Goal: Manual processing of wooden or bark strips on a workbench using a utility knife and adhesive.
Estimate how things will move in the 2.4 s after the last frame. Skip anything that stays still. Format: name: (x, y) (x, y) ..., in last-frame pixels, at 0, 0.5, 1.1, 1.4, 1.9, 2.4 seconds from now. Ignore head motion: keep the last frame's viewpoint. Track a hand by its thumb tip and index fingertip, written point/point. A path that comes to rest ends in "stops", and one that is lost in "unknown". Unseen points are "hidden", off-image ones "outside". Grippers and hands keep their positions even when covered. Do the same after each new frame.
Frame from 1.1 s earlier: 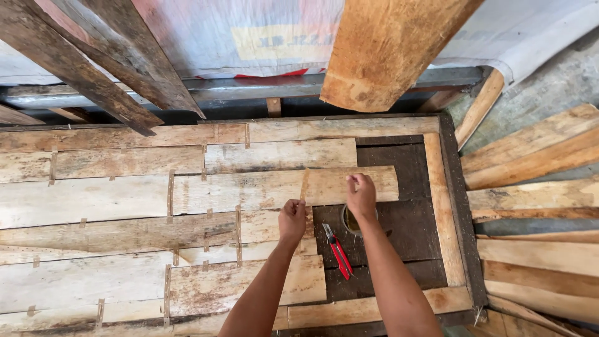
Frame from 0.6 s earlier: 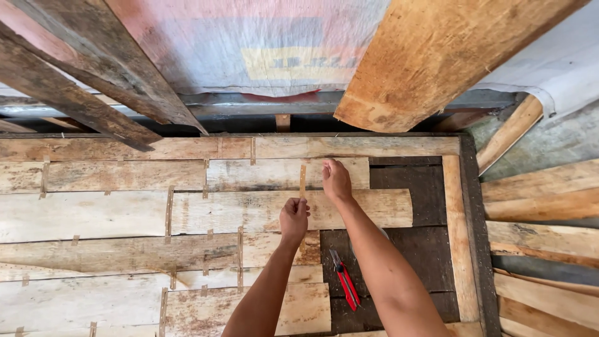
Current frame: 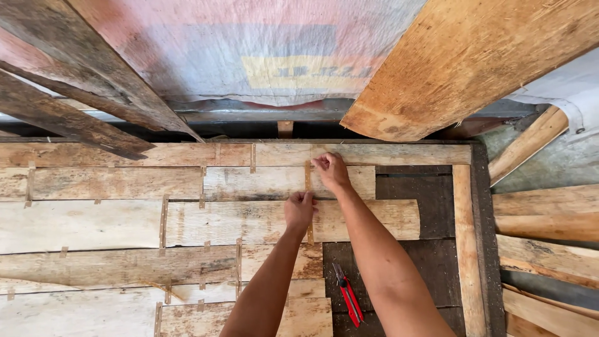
brown adhesive tape strip: (308, 180) (312, 180) (312, 183) (312, 183) (301, 199) (289, 215)
left hand: (311, 191)/(312, 199) (314, 192)/(318, 197) (314, 193)/(317, 199) (315, 193)/(318, 199) (336, 207)/(335, 212) (291, 230)/(294, 236)

